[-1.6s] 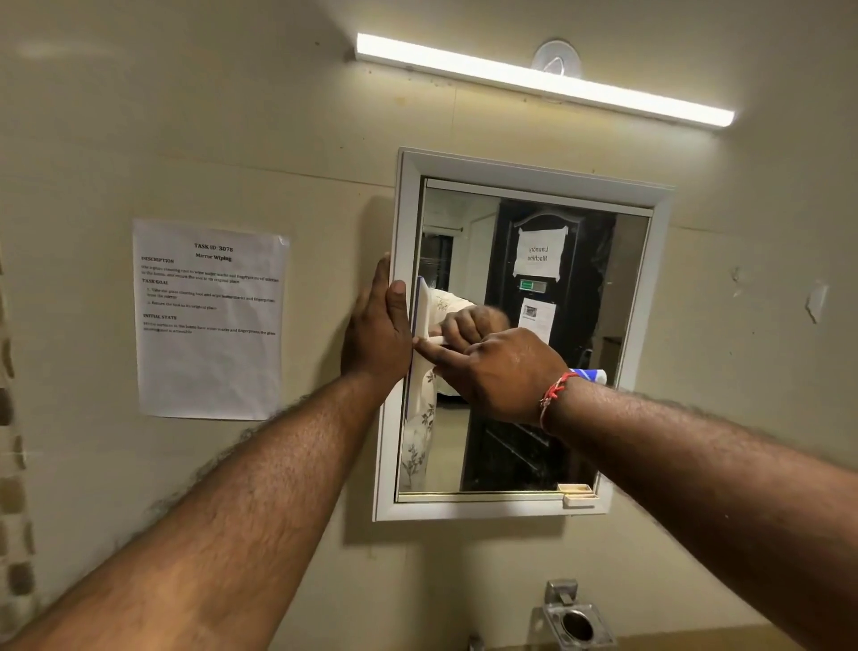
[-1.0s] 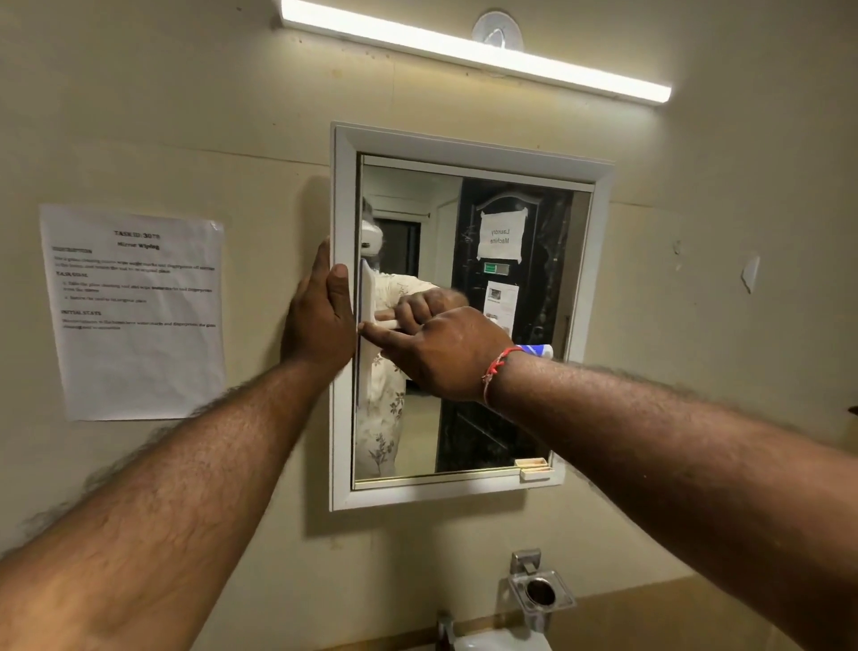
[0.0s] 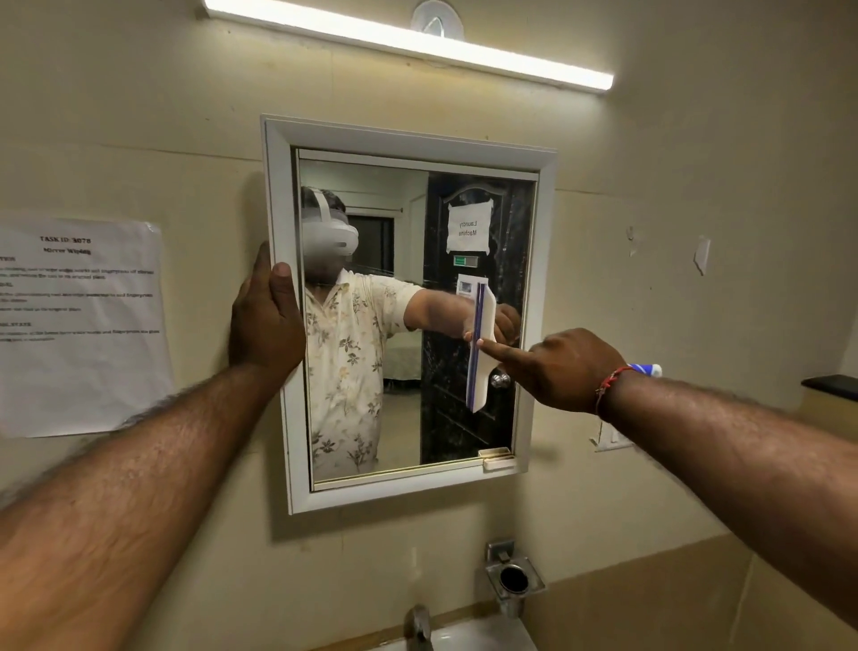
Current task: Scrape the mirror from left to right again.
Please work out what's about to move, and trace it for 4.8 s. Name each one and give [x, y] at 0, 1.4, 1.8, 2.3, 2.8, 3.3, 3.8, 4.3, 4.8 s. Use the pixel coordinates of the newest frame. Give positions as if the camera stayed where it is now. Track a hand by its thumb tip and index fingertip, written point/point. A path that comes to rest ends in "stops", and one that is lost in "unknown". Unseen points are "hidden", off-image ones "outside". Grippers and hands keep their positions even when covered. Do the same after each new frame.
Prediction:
white squeegee with blue striped handle: [512, 354] [358, 414] [356, 416] [359, 418] [360, 420] [359, 422] [362, 421] [363, 419] [474, 416]
left hand: [278, 267]/[265, 244] [282, 318]/[273, 291] [280, 324]/[271, 294] [280, 325]/[270, 296] [281, 326]/[271, 297] [280, 328]/[271, 299] stops
right hand: [512, 366]/[483, 329] [342, 433]/[305, 397] [338, 430]/[302, 394] [337, 433]/[306, 398] [341, 438]/[307, 403] [342, 436]/[306, 401] [356, 436]/[320, 406] [351, 436]/[313, 403] [473, 434]/[438, 399]

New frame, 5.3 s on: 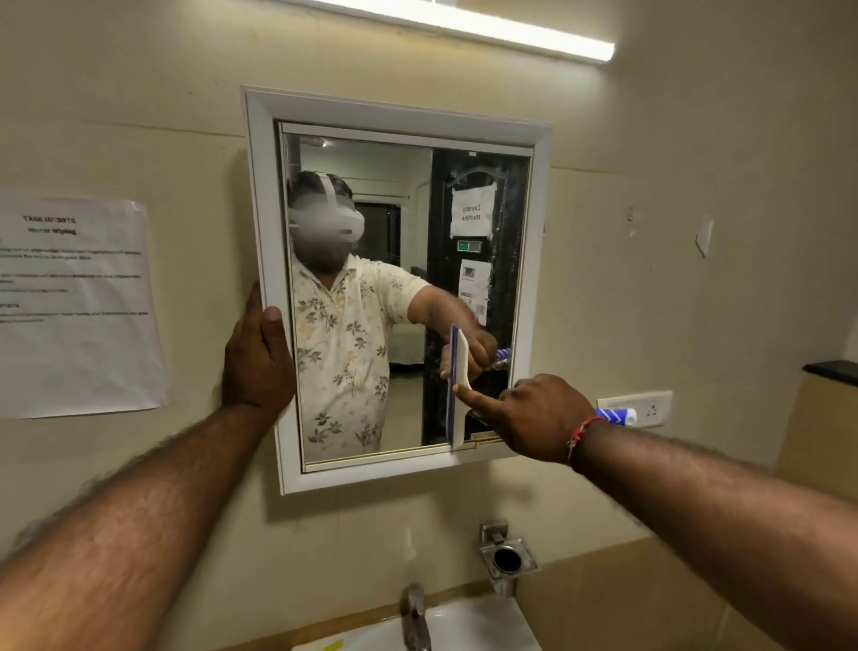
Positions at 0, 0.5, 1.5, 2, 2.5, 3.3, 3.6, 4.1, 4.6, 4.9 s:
white squeegee with blue striped handle: [495, 397] [532, 290] [481, 192] [483, 197] [482, 198] [473, 282] [466, 359] [463, 456] [465, 478] [467, 492]
left hand: [269, 311]/[261, 286] [270, 313]/[262, 287] [272, 310]/[271, 298] [270, 313]/[267, 288] [271, 312]/[263, 284] [271, 314]/[260, 286] [272, 340]/[260, 312] [275, 364]/[264, 337] [274, 370]/[264, 342] [278, 384]/[267, 354]
right hand: [486, 415]/[457, 376] [527, 271]/[525, 245] [473, 156]/[481, 136] [471, 161]/[477, 145] [473, 160]/[481, 142] [469, 263]/[475, 237] [461, 347]/[472, 317] [457, 447]/[472, 416] [459, 458]/[463, 437] [459, 476]/[455, 463]

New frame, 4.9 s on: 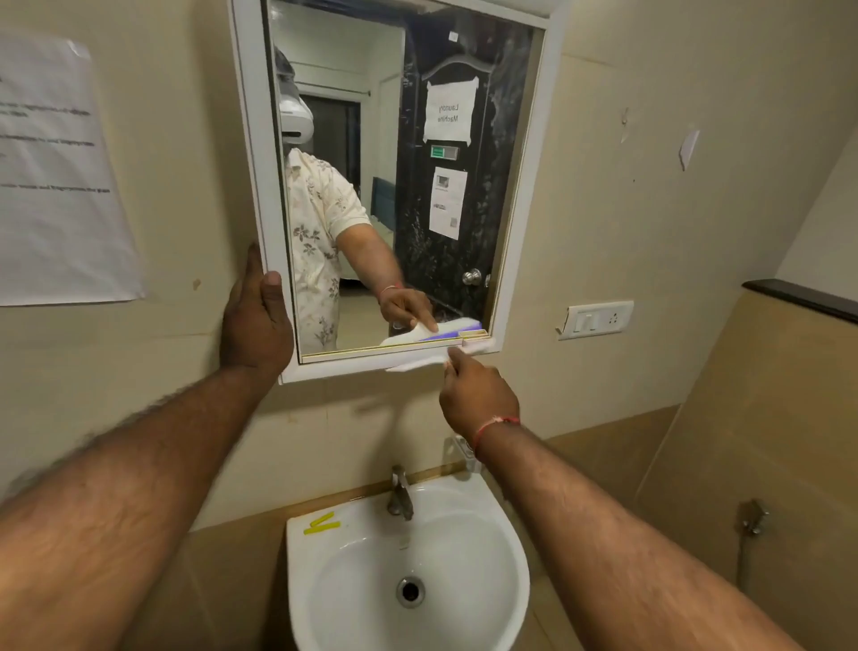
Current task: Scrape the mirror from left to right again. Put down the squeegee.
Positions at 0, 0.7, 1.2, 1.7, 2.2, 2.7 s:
white squeegee with blue striped handle: [457, 380] [469, 450] [368, 552] outside outside outside
left hand: [272, 274]/[255, 243] [292, 486]/[278, 458] [220, 558]/[207, 535] outside outside outside
right hand: [451, 365]/[445, 356] [469, 448]/[467, 417] [353, 538]/[352, 520] outside outside outside

